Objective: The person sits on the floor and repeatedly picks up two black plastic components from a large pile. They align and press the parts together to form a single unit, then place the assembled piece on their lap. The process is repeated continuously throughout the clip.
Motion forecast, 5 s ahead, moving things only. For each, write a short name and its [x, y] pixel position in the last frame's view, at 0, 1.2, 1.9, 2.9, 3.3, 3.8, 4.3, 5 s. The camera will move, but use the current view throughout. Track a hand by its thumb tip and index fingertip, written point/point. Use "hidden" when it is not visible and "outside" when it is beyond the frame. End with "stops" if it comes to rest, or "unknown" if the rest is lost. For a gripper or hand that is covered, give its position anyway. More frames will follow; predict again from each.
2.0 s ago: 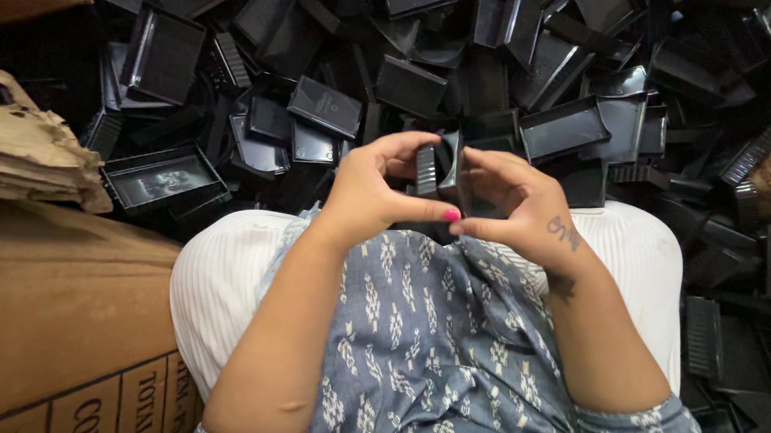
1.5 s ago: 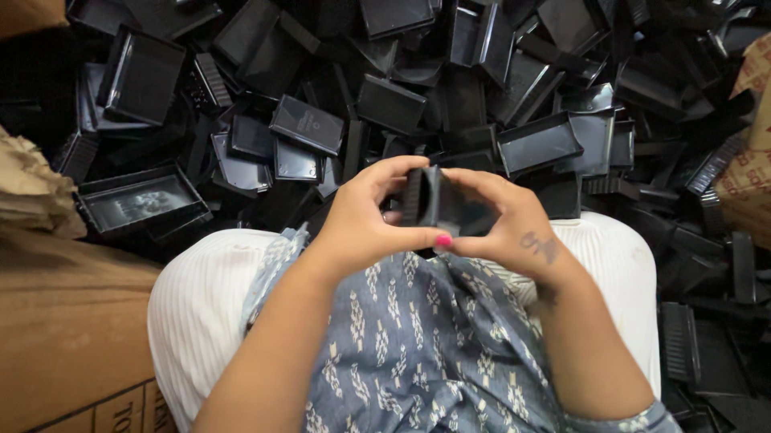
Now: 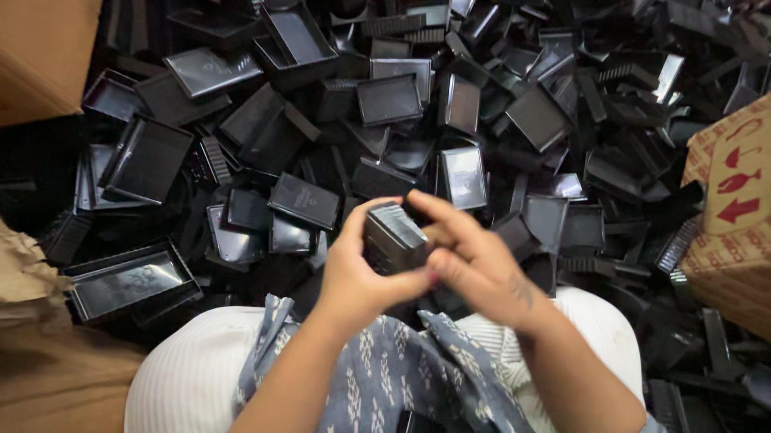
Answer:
black ribbed plastic case half: [385, 241] [390, 242] [304, 209] [307, 232] [361, 248] [382, 263] [384, 274] [393, 269]
black notched plastic case half: [406, 235] [417, 245] [405, 267] hidden hidden hidden hidden hidden
black smooth plastic case half: hidden [437, 212] [437, 212] [437, 212] [437, 216] [397, 266] [400, 276] [408, 268]
left hand: [430, 275]/[398, 209] [421, 257]/[402, 224] [355, 221]/[330, 201] [304, 203]/[299, 199] [332, 212]/[366, 226] [365, 224]/[408, 236] [368, 231]/[409, 238] [372, 226]/[419, 259]
right hand: [431, 264]/[419, 199] [446, 245]/[432, 203] [437, 270]/[430, 204] [443, 368]/[412, 311] [431, 238]/[440, 169] [397, 330]/[405, 202] [401, 334]/[394, 221] [406, 338]/[403, 218]

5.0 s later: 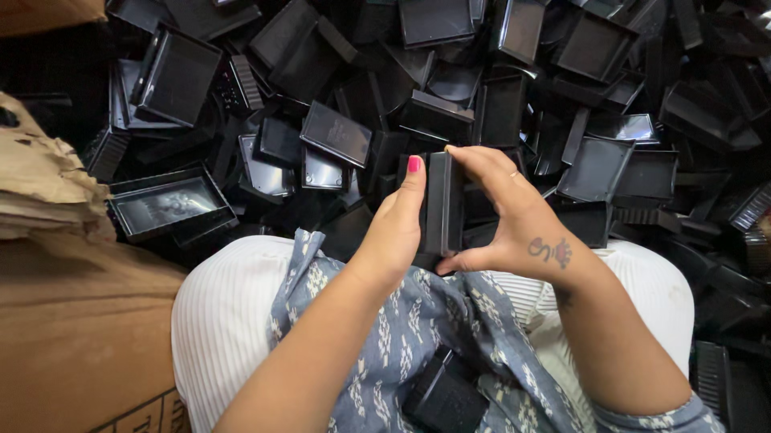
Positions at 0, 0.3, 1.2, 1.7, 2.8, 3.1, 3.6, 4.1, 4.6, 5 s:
black ribbed plastic case half: [431, 207] [440, 207] [471, 371] stops
black smooth plastic case half: [449, 204] [456, 206] [483, 377] stops
black plastic case half: [388, 159] [388, 159] [388, 159] [418, 193] [420, 219] [419, 227] [450, 311] [487, 411] stops
black glossy plastic case half: [436, 118] [436, 118] [436, 118] [436, 118] [437, 217] [437, 224] [461, 313] [489, 417] stops
black notched plastic tray: hidden hidden hidden hidden hidden hidden [501, 169] [436, 197] [423, 191] [475, 183]
black ribbed plastic tray: [581, 224] [581, 224] [581, 224] [581, 224] [581, 224] [581, 224] [581, 224] [581, 224] [572, 197] [554, 141]
left hand: [413, 156]/[460, 197] [413, 165]/[457, 184] [331, 131]/[343, 132] [424, 175]/[416, 155] [400, 144]/[447, 171] [406, 150]/[450, 173] [334, 126]/[336, 106] [427, 163]/[430, 169] [408, 165]/[417, 176] [460, 183]/[446, 149]
right hand: [443, 276]/[449, 148] [456, 277]/[452, 151] [456, 205]/[456, 188] [461, 174]/[459, 175] [445, 283]/[434, 165] [444, 284]/[430, 171] [480, 290]/[432, 222] [433, 245]/[431, 204] [606, 219]/[642, 190] [579, 182]/[594, 150]

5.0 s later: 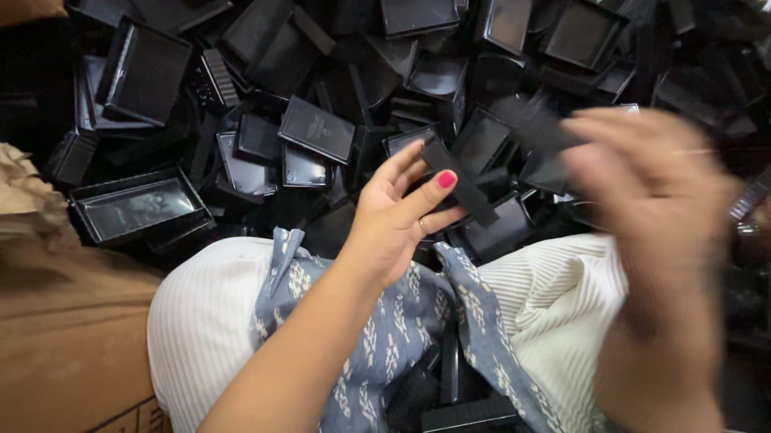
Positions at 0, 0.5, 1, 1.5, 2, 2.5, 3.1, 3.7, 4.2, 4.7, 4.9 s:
black notched plastic tray: [458, 180] [433, 157] [455, 185] hidden hidden hidden [395, 422] stops
black ribbed plastic tray: [538, 135] [465, 158] [467, 185] hidden hidden hidden [400, 422] stops
black glossy plastic tray: [566, 158] [566, 158] [566, 158] [566, 158] [467, 129] [400, 212] [410, 217] [411, 220] [402, 215] stops
black embossed plastic lid: hidden hidden hidden hidden hidden [531, 121] [531, 121] [534, 121] [424, 179] [439, 219] [430, 203]
left hand: [442, 180]/[429, 144] [442, 206]/[428, 121] [452, 211]/[430, 144] [332, 138]/[352, 139] [399, 156]/[401, 148] [375, 159]/[400, 165] [387, 161]/[432, 189] [392, 167]/[424, 194] [365, 159]/[411, 172] [378, 157]/[412, 163] [385, 160]/[419, 166]
right hand: [564, 178]/[580, 144] [474, 220]/[478, 141] [446, 248]/[450, 153] [508, 303]/[448, 245] [493, 161]/[492, 138] [518, 143]/[533, 93] [517, 160]/[523, 96] [531, 166]/[533, 89] [466, 196]/[442, 160] [443, 275]/[427, 157] [422, 281]/[431, 133]

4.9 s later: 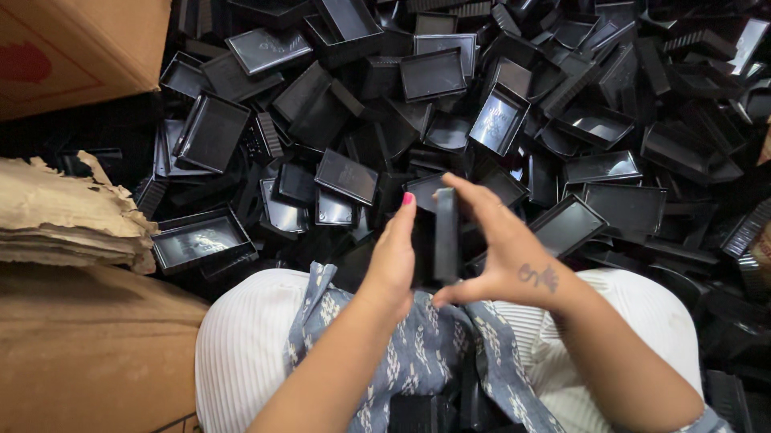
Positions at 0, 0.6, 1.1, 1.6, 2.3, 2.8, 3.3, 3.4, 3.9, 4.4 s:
black glossy plastic tray: [422, 250] [427, 253] [486, 233] outside stops
black embossed plastic lid: [447, 235] [436, 251] [486, 224] outside stops
long black plastic tray: [503, 264] [503, 264] [503, 264] [492, 273] [426, 257] [410, 254] [414, 234] [422, 238] [435, 250] [446, 257]
long black ribbed plastic lid: hidden hidden hidden [487, 231] [487, 231] [475, 212] [427, 224] [435, 228] [453, 255] [459, 258]
left hand: [407, 200]/[436, 205] [413, 208]/[443, 216] [349, 178]/[398, 185] [408, 198]/[410, 198] [459, 240]/[414, 212] [400, 208]/[404, 206] [399, 194]/[438, 207] [416, 197]/[450, 210] [416, 204]/[452, 200] [440, 223]/[478, 219]
right hand: [440, 305]/[446, 177] [438, 312]/[430, 203] [484, 214]/[480, 178] [514, 262]/[500, 248] [439, 261]/[421, 246] [466, 237]/[461, 234] [427, 301]/[450, 271] [429, 298]/[458, 267] [444, 305]/[461, 201] [439, 313]/[455, 207]

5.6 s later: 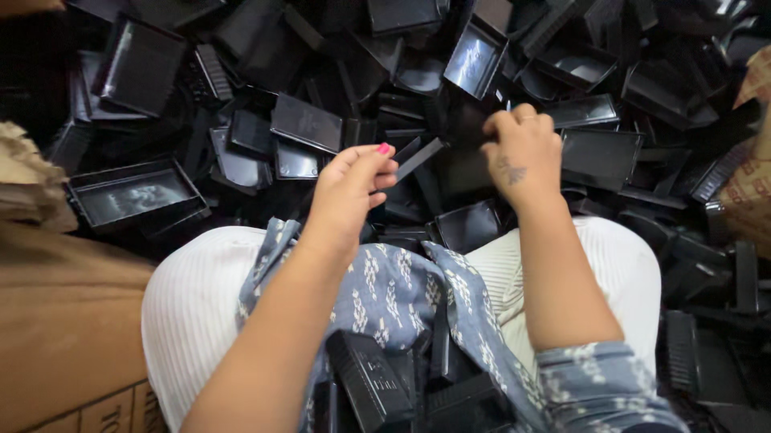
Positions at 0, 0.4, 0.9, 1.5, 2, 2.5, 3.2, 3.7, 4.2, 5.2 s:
shiny black ribbed plastic tray: [476, 60] [476, 60] [494, 77] [525, 115] [438, 159] [433, 157] [451, 228] [485, 253] hidden hidden
black plastic case half: hidden hidden [418, 165] [444, 179] [409, 151] [419, 158] [441, 230] [481, 259] hidden hidden
left hand: [381, 153]/[388, 156] [435, 182]/[425, 174] [423, 201]/[402, 163] [445, 215]/[418, 170] [409, 149]/[408, 115] [429, 162]/[417, 118] [428, 175]/[470, 191] [352, 131]/[412, 150] [440, 180]/[436, 183] [436, 148]/[412, 111]
right hand: [486, 151]/[491, 133] [435, 143]/[454, 128] [517, 92]/[527, 85] [572, 92]/[551, 80] [438, 179]/[444, 139] [439, 183]/[446, 121] [444, 162]/[450, 174] [464, 204]/[452, 225] [425, 153]/[408, 88] [442, 146]/[437, 120]

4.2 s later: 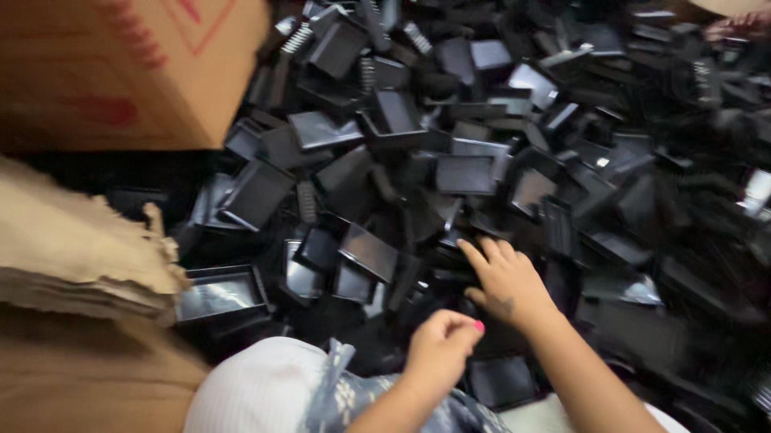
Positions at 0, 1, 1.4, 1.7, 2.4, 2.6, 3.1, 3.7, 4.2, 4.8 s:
black smooth plastic tray: hidden [475, 299] [438, 315] [449, 312] [443, 319] [447, 320] [455, 312] [460, 307] [421, 320] [447, 298]
black ribbed plastic lid: hidden [507, 273] [522, 264] [486, 294] [511, 305] [509, 309] [499, 325] [563, 419] outside outside
black plastic case half: hidden hidden hidden hidden [477, 308] [479, 313] [480, 316] [557, 418] outside outside
black ribbed plastic case half: hidden hidden hidden hidden hidden hidden hidden hidden [449, 298] [468, 310]
left hand: [480, 327]/[476, 328] [488, 311]/[465, 265] [446, 280]/[458, 290] [451, 286]/[455, 281] [483, 323]/[450, 264] [487, 325]/[453, 262] [500, 343]/[468, 271] [499, 332]/[489, 307] [411, 270]/[418, 284] [460, 298]/[435, 261]
right hand: [468, 295]/[460, 237] [489, 300]/[484, 273] [542, 281]/[555, 261] [493, 295]/[479, 286] [520, 334]/[516, 289] [523, 342]/[513, 290] [507, 337]/[497, 281] [559, 335]/[547, 367] [486, 327]/[446, 271] [476, 306]/[466, 277]

